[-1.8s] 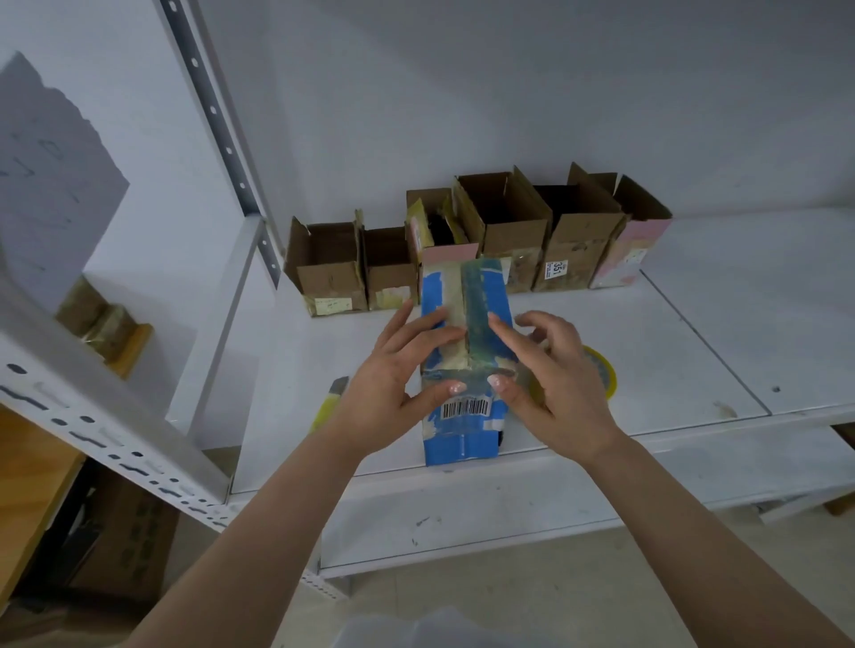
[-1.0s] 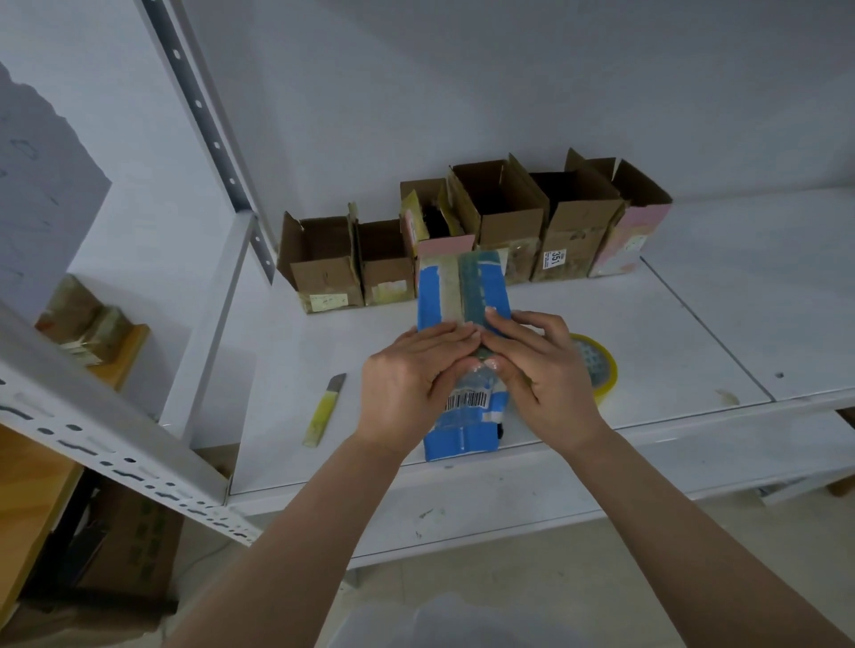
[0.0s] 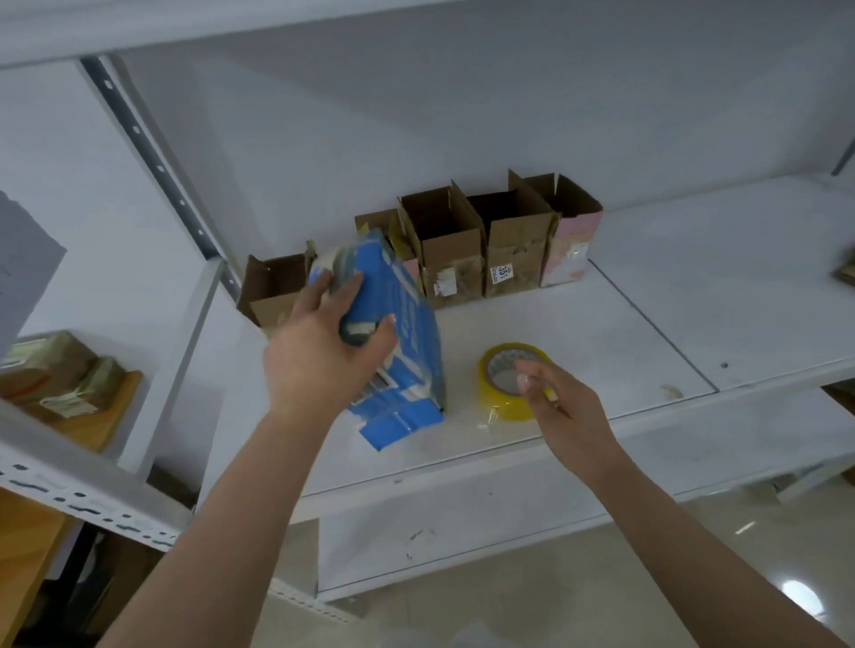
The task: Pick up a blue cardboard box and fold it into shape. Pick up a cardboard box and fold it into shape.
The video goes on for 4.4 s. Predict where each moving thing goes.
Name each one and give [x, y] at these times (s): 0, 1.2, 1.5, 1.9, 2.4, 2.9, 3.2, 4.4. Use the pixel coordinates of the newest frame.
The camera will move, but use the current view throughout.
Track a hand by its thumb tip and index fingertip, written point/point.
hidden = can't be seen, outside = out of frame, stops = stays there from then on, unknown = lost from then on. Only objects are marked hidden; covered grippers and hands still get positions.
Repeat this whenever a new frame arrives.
blue cardboard box: [387, 341] [680, 317] [686, 270] [648, 230] [613, 216] [629, 211] stops
left hand: [389, 315]/[356, 267] [645, 273]/[627, 303] [670, 228]/[644, 270] [578, 228]/[571, 214] [565, 227]/[565, 222] [664, 246]/[658, 228] [758, 327]/[752, 304] outside
right hand: [520, 378]/[510, 364] [741, 322]/[728, 330] [746, 258]/[738, 271] [702, 197]/[706, 216] [638, 213]/[640, 219] [708, 259]/[721, 233] [799, 342]/[815, 312] outside

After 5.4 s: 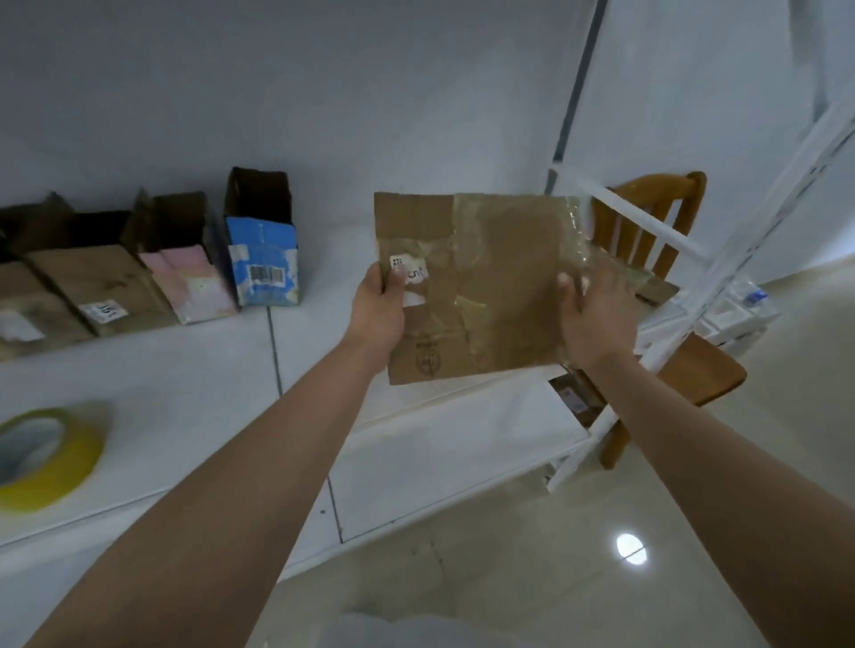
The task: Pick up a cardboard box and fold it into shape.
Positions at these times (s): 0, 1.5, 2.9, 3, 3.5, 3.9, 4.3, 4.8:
brown cardboard box: [481, 286] outside outside outside outside outside stops
yellow tape roll: [40, 457] [40, 457] [44, 453] [62, 453] outside outside outside outside
left hand: [393, 262]/[408, 269] outside outside outside outside outside outside outside
right hand: [563, 273]/[592, 255] outside [10, 517]/[44, 471] [32, 498]/[61, 465] outside outside outside outside

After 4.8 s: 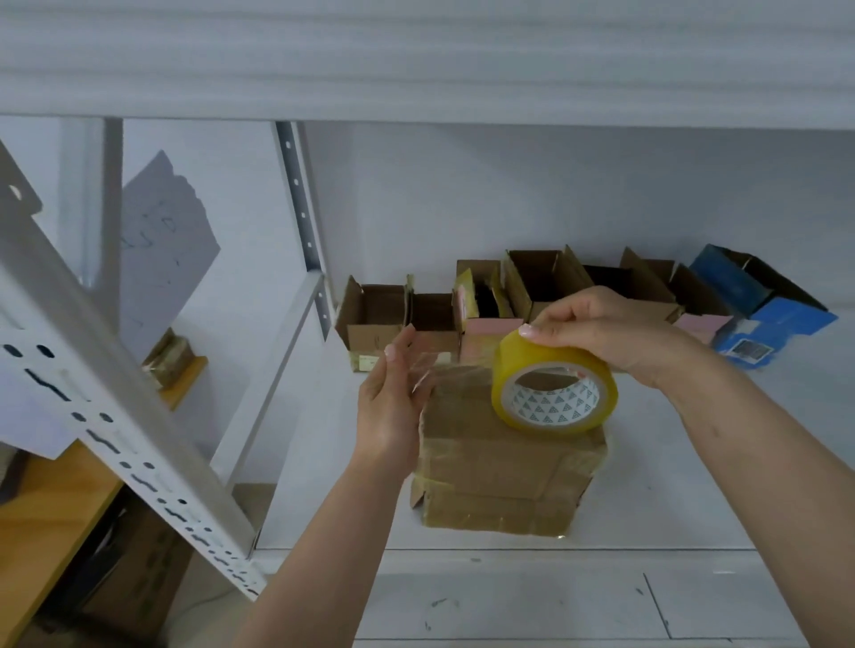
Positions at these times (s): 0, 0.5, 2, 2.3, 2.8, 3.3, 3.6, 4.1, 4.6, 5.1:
brown cardboard box: [505, 454] [517, 468] [530, 482] [532, 474] [539, 480] [527, 478] [512, 467] [514, 469] [504, 465] [492, 466]
yellow tape roll: [553, 382] [532, 396] [572, 412] [704, 442] [700, 467] [690, 482] [667, 502] [660, 503] [662, 504] [657, 492]
yellow utility knife: [358, 473] [358, 473] [358, 473] [358, 473] [358, 473] [358, 473] [358, 473] [358, 473] [366, 453] [575, 408]
left hand: [390, 346]/[411, 330] [417, 405]/[423, 402] [542, 453]/[501, 380] [544, 457]/[508, 387] [561, 456]/[541, 387] [553, 486]/[556, 428] [514, 463]/[537, 419] [480, 398]/[477, 375] [358, 454]/[345, 462] [579, 403]/[582, 434]
right hand: [517, 328]/[517, 347] [469, 349]/[495, 371] [570, 380]/[550, 393] [595, 395]/[652, 407] [594, 420]/[646, 420] [587, 443]/[635, 434] [587, 434]/[627, 462] [577, 431]/[605, 443] [580, 434]/[602, 453] [621, 450]/[605, 436]

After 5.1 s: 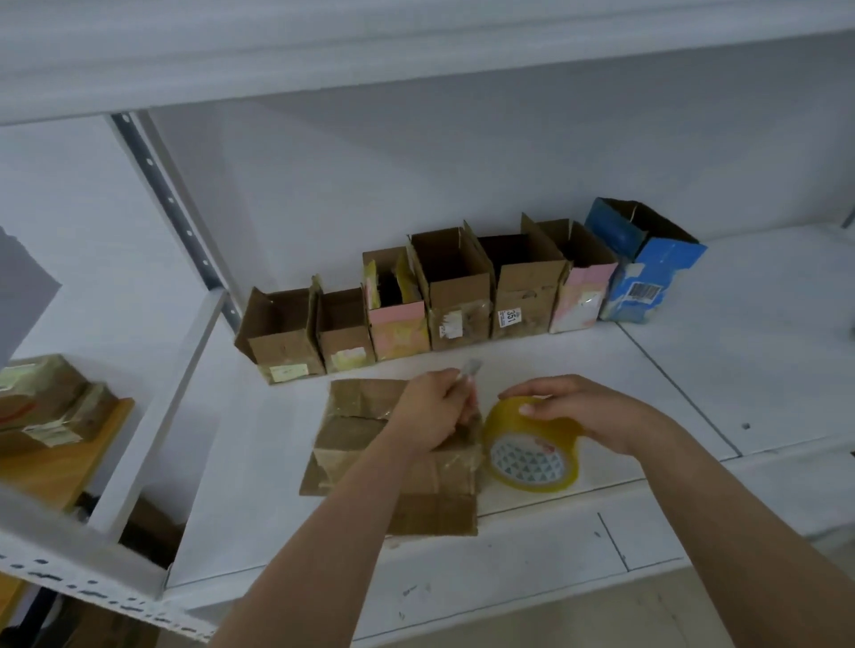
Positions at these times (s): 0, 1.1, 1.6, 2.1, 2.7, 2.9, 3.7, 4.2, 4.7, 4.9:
brown cardboard box: [395, 452] [401, 448] [392, 437] [379, 420] [379, 420] [389, 420] [347, 429] stops
yellow tape roll: [532, 445] [578, 477] [591, 456] [552, 439] [545, 415] [560, 406] [479, 463] [470, 477] [481, 445] [481, 442]
yellow utility knife: [462, 379] [488, 385] [487, 383] [485, 381] [460, 384] [448, 409] [395, 406] [290, 455] [255, 443] [277, 433]
left hand: [468, 373]/[473, 403] [486, 381]/[483, 406] [473, 426]/[470, 391] [516, 385]/[515, 410] [478, 369]/[465, 367] [476, 400]/[451, 380] [457, 395]/[424, 418] [331, 427]/[317, 464] [308, 422]/[283, 456] [337, 419]/[287, 444]
right hand: [510, 410]/[497, 400] [537, 417]/[533, 418] [555, 392]/[555, 400] [519, 370]/[513, 392] [520, 360]/[521, 369] [537, 345]/[538, 354] [436, 398]/[429, 412] [428, 425]/[436, 426] [387, 423]/[441, 409] [381, 423]/[449, 406]

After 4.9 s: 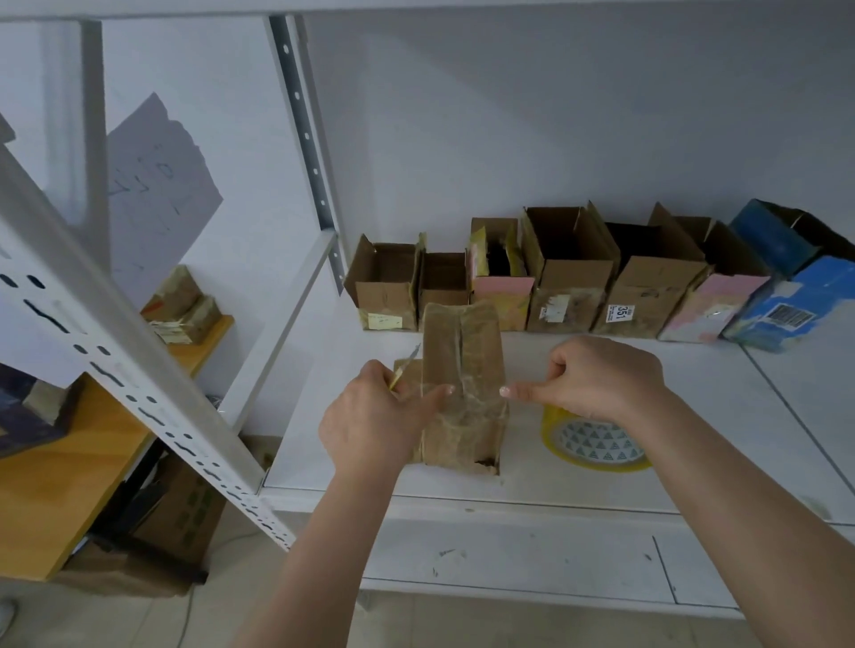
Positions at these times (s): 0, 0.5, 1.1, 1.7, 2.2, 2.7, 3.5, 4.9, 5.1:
brown cardboard box: [461, 385] [456, 386] [455, 392] [460, 394] [463, 385] [473, 382] [485, 382] [460, 383] [454, 383]
yellow tape roll: [597, 436] [578, 440] [572, 462] [574, 466] [593, 457] [597, 462] [626, 464] [616, 430] [616, 430]
yellow utility knife: [397, 377] [409, 385] [397, 418] [490, 351] [498, 364] [512, 405] [489, 358] hidden hidden
left hand: [447, 376]/[394, 389] [452, 395]/[388, 395] [407, 398]/[409, 424] [492, 343]/[495, 382] [503, 355]/[490, 395] [518, 394]/[495, 425] [549, 369]/[504, 372] [457, 382]/[460, 366] [452, 424]/[456, 393]
right hand: [498, 391]/[559, 391] [474, 409]/[545, 398] [478, 406]/[540, 416] [486, 403]/[539, 419] [528, 411]/[533, 404] [544, 398]/[536, 406] [594, 387]/[586, 396] [478, 386]/[479, 359] [468, 421]/[464, 387]

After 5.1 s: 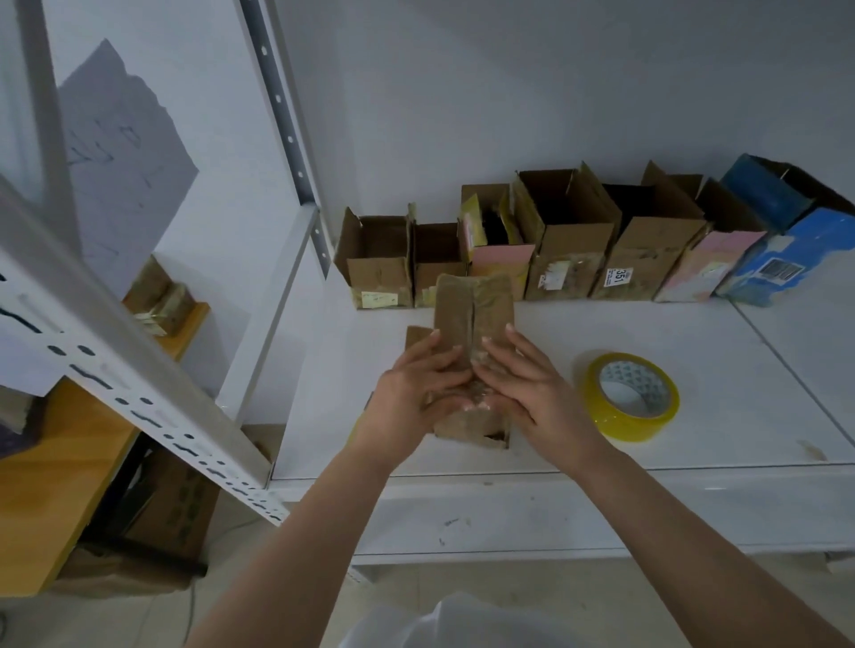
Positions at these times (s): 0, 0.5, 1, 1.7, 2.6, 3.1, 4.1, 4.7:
brown cardboard box: [472, 358] [472, 354] [471, 354] [472, 355] [503, 355] [524, 361] [520, 396] [520, 396]
yellow tape roll: [631, 395] [631, 395] [631, 395] [631, 395] [635, 390] [682, 359] [696, 394] [663, 410]
left hand: [469, 400]/[469, 368] [458, 399]/[412, 356] [417, 376]/[418, 367] [465, 387]/[452, 367] [512, 371]/[515, 266] [541, 354]/[561, 300] [625, 313]/[585, 365] [452, 339]/[406, 387]
right hand: [486, 395]/[476, 361] [492, 389]/[522, 343] [524, 373]/[508, 338] [491, 386]/[493, 370] [606, 416]/[611, 388] [646, 361]/[660, 371] [631, 385]/[622, 369] [552, 355]/[627, 364]

